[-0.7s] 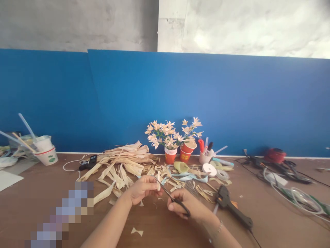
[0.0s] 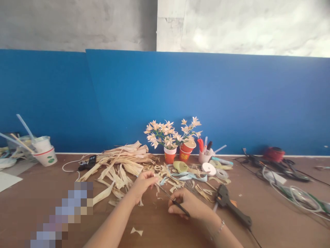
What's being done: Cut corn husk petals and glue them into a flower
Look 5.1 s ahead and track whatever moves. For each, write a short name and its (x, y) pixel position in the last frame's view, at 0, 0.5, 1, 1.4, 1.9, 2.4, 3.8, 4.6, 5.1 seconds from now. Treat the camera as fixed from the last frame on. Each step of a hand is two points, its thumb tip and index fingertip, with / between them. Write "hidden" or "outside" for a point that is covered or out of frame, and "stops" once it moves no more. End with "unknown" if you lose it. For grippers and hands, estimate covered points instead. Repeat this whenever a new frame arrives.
black-handled scissors: (172, 199) (180, 181) (177, 183) (180, 182) (175, 188) (175, 187) (168, 192) (170, 190) (171, 190)
narrow corn husk strip: (157, 185) (165, 178) (171, 190) (163, 209) (162, 234) stops
small corn husk petal: hidden hidden hidden hidden (170, 196) (171, 189) (161, 176) stops
left hand: (160, 178)/(155, 182) (166, 177)/(161, 179) (172, 184)/(169, 190) (166, 202)/(167, 208) (169, 196)/(168, 199) (170, 187)/(169, 191) (163, 177)/(163, 182) stops
right hand: (167, 211)/(171, 211) (172, 181)/(172, 184) (168, 185)/(172, 189) (173, 185)/(177, 191) (168, 195)/(172, 197) (167, 194)/(171, 196) (161, 195)/(165, 199) (165, 194)/(167, 198) (165, 195)/(169, 200)

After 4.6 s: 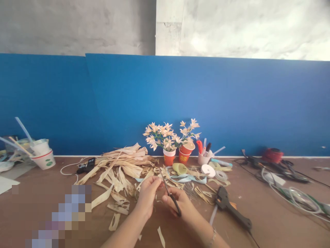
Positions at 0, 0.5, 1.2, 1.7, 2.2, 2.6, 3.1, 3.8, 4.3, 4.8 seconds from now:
black-handled scissors: (169, 193) (170, 193) (170, 196) (175, 193) (183, 185) (182, 186) (181, 186) (181, 187) stops
small corn husk petal: (160, 178) (160, 178) (158, 182) (156, 185) (155, 192) hidden hidden hidden hidden (148, 204)
left hand: (163, 178)/(162, 184) (163, 179)/(161, 183) (160, 183)/(157, 184) (157, 186)/(154, 188) (147, 192)/(155, 190) (149, 188)/(157, 186) (146, 185)/(153, 177) (146, 193)/(153, 198) (154, 194)/(156, 197) (152, 186)/(152, 189)
right hand: (164, 196)/(166, 201) (164, 198)/(168, 203) (165, 202)/(170, 206) (167, 198)/(173, 202) (175, 183)/(178, 187) (174, 184)/(176, 189) (173, 185)/(176, 189) stops

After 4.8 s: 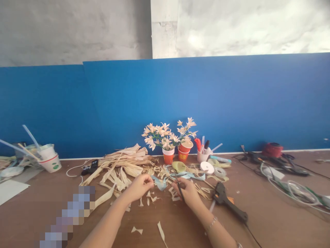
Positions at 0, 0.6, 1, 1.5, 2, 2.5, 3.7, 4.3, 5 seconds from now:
narrow corn husk strip: (161, 232) (161, 232) (161, 232) (161, 232) (161, 232) (161, 232) (167, 196) (168, 192) (170, 196)
left hand: (152, 184)/(152, 187) (148, 190)/(149, 194) (139, 184)/(145, 180) (152, 198)/(154, 199) (161, 195)/(164, 197) (165, 210)/(166, 214) (162, 193)/(166, 197) (165, 195)/(167, 196) (170, 193)/(170, 202)
right hand: (171, 184)/(174, 187) (171, 184)/(174, 187) (172, 184)/(173, 187) (172, 183)/(174, 187) (171, 184)/(174, 187) (171, 184)/(174, 188) (168, 189)/(169, 185) (168, 192)/(169, 185) (170, 191)/(169, 184)

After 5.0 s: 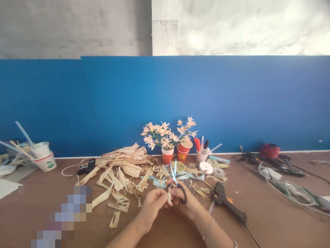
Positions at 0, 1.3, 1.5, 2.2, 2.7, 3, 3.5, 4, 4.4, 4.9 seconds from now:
black-handled scissors: (177, 183) (167, 194) (164, 197) (163, 196) (163, 193) (163, 192) (172, 186) (164, 196) stops
narrow corn husk strip: (169, 196) (155, 183) (154, 182) (160, 185) (159, 183) (158, 181) (164, 188) (157, 182) stops
left hand: (170, 194)/(170, 203) (156, 182)/(155, 190) (155, 182)/(154, 189) (160, 184)/(159, 192) (160, 182)/(158, 191) (159, 182)/(157, 190) (165, 189)/(162, 194) (157, 183)/(156, 188) stops
right hand: (169, 191)/(168, 184) (159, 199)/(161, 196) (157, 204)/(160, 202) (155, 199)/(156, 199) (156, 198)/(158, 201) (155, 196)/(160, 200) (162, 186)/(165, 193) (154, 202)/(158, 203) (155, 200)/(160, 202) (155, 198)/(160, 203)

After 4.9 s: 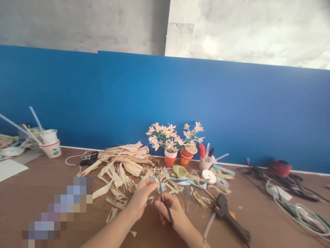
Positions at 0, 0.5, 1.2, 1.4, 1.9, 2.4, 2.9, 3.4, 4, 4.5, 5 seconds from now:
black-handled scissors: (163, 199) (163, 199) (164, 204) (164, 204) (165, 200) (165, 201) (174, 194) (170, 195) (172, 193) (170, 195) (163, 205)
narrow corn husk strip: (157, 183) (156, 183) (153, 188) (152, 189) (156, 184) (156, 182) (153, 179) (162, 196) (162, 195) (156, 184) (149, 176)
left hand: (157, 185)/(156, 188) (157, 185)/(154, 188) (155, 189)/(153, 190) (154, 191)/(152, 192) (159, 187)/(155, 189) (156, 181)/(154, 185) (152, 179)/(151, 182) (160, 199)/(158, 199) (162, 193)/(161, 199) (157, 183)/(156, 189) (149, 175)/(148, 180)
right hand: (155, 200)/(159, 206) (155, 203)/(159, 209) (157, 209)/(162, 215) (156, 210)/(161, 215) (157, 203)/(163, 211) (156, 205)/(161, 210) (164, 195)/(167, 190) (162, 200)/(164, 193) (161, 197)/(165, 192) (163, 197)/(164, 193) (156, 212)/(157, 211)

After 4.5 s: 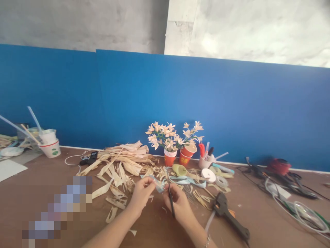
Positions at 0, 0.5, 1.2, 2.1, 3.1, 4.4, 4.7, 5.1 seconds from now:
black-handled scissors: (170, 194) (162, 203) (164, 199) (166, 199) (168, 208) (170, 196) stops
narrow corn husk strip: (156, 183) (148, 176) (155, 181) (155, 182) (153, 195) (151, 197) hidden hidden
left hand: (156, 182)/(155, 188) (148, 174)/(147, 179) (157, 181)/(156, 188) (159, 181)/(157, 186) (155, 193)/(152, 196) (150, 194)/(151, 196) (148, 194)/(151, 192) (149, 199)/(151, 201)
right hand: (163, 196)/(164, 192) (156, 211)/(157, 210) (157, 205)/(159, 207) (159, 205)/(163, 210) (164, 218)/(167, 220) (170, 208)/(165, 203) (169, 207)/(165, 203) (167, 206)/(165, 204)

